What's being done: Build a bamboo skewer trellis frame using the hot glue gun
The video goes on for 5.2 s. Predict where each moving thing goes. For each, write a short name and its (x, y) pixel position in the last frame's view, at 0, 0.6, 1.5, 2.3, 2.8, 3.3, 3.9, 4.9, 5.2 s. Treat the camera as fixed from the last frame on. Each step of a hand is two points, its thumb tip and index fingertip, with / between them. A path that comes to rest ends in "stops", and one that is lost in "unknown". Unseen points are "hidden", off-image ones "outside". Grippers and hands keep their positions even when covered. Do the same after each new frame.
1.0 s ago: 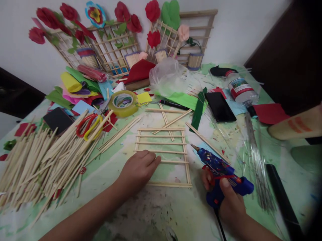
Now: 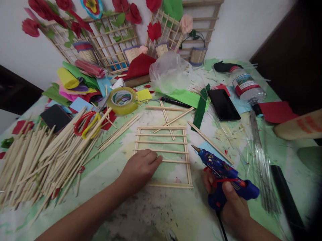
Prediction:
blue hot glue gun: (223, 172) (223, 172) (223, 174) (216, 178) (216, 177) (214, 173) (215, 176) (218, 180) (219, 197)
bamboo skewer: (118, 132) (118, 132) (118, 132) (118, 132) (118, 132) (118, 132) (116, 131) (122, 165) (153, 203)
left hand: (159, 162)/(160, 159) (159, 161)/(161, 157) (144, 154)/(146, 154) (152, 161)/(155, 161) (153, 161)/(155, 163) (155, 161)/(157, 161) (118, 135)/(119, 137) (124, 170)/(126, 167) (154, 215)/(158, 191)
right hand: (225, 181)/(209, 185) (224, 182)/(211, 190) (223, 181)/(213, 189) (205, 183)/(205, 190) (207, 184)/(202, 185) (206, 180)/(206, 189) (207, 181)/(206, 192) (209, 186)/(205, 193) (213, 208)/(207, 206)

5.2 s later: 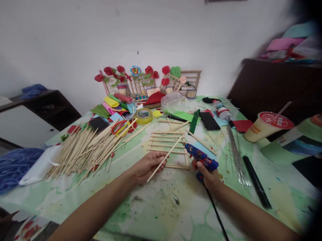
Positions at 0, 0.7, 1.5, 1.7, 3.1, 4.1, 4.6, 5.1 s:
blue hot glue gun: (201, 158) (184, 169) (187, 164) (187, 164) (186, 163) (194, 160) (203, 151) (197, 152)
bamboo skewer: (165, 159) (147, 139) (150, 144) (150, 144) (151, 140) (145, 137) (145, 142) (146, 143)
left hand: (166, 157)/(167, 156) (147, 147)/(146, 147) (149, 150)/(149, 151) (149, 151)/(149, 152) (149, 148)/(149, 150) (146, 144)/(147, 143) (147, 148)/(143, 155) (147, 148)/(143, 155)
right hand: (197, 160)/(197, 169) (182, 172)/(184, 175) (185, 168)/(185, 168) (184, 168)/(185, 168) (184, 168)/(186, 169) (186, 166)/(188, 166) (195, 154)/(193, 151) (190, 153)/(189, 148)

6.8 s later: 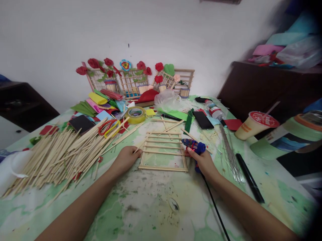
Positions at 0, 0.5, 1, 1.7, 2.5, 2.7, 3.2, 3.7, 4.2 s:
blue hot glue gun: (194, 147) (206, 149) (195, 159) (194, 158) (193, 160) (193, 162) (193, 162) (192, 156) (191, 161)
bamboo skewer: (141, 145) (135, 140) (144, 161) (156, 173) (158, 170) (158, 171) (158, 180) (160, 177) (158, 176)
left hand: (143, 151)/(140, 158) (140, 146)/(136, 154) (150, 154)/(149, 158) (162, 169)/(162, 173) (163, 165)/(160, 170) (162, 167)/(159, 172) (165, 171)/(163, 176) (166, 170)/(165, 172) (165, 168)/(163, 171)
right hand: (188, 148)/(186, 146) (198, 148)/(194, 150) (191, 167)/(187, 162) (191, 163)/(186, 165) (195, 167)/(187, 168) (194, 170)/(187, 168) (192, 167)/(186, 170) (191, 160)/(186, 168) (188, 166)/(186, 172)

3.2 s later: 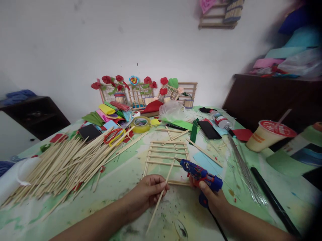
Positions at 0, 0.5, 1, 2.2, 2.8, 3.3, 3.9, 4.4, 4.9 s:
blue hot glue gun: (201, 175) (199, 168) (198, 174) (200, 171) stops
right hand: (200, 181)/(193, 184) (198, 172)/(194, 182) (196, 179)/(194, 187) (197, 175)/(195, 186) (196, 175)/(194, 187) (197, 175)/(195, 185) stops

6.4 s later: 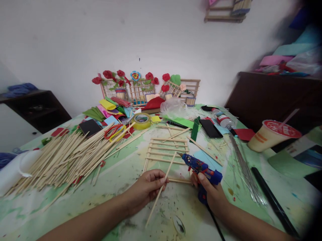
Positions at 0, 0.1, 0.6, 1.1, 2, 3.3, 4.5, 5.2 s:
blue hot glue gun: (202, 169) (202, 170) (201, 171) (201, 171) (192, 200) (188, 201) stops
bamboo skewer: (162, 187) (162, 188) (161, 188) (162, 186) (147, 162) (146, 162) (150, 165) (148, 162)
left hand: (169, 179)/(167, 182) (169, 179)/(167, 182) (169, 179)/(167, 182) (168, 179)/(166, 181) (149, 156)/(149, 157) (148, 156)/(148, 157) (152, 158)/(152, 159) (150, 158)/(150, 159)
right hand: (198, 173)/(198, 185) (198, 172)/(198, 185) (198, 175)/(198, 187) (197, 176)/(197, 187) (191, 217)/(187, 207) (184, 216)/(187, 216) (184, 215)/(189, 210) (186, 217)/(186, 213)

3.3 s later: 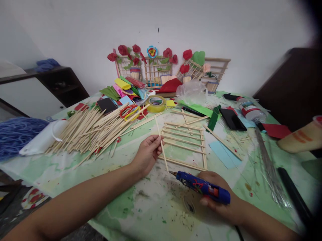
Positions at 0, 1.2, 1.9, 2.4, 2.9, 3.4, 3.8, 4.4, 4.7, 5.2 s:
blue hot glue gun: (202, 187) (202, 186) (202, 187) (201, 188) (202, 189) (202, 190) (239, 151) (238, 149) stops
bamboo skewer: (162, 144) (165, 147) (163, 144) (164, 144) (169, 153) (167, 150) (178, 131) (183, 148) (185, 148) (187, 150)
left hand: (164, 138)/(163, 139) (168, 141)/(167, 142) (166, 140)/(165, 141) (166, 140)/(165, 141) (172, 145)/(171, 146) (169, 143)/(168, 143) (170, 135)/(172, 133) (177, 147)/(182, 150) (178, 148)/(185, 150) (182, 152)/(189, 152)

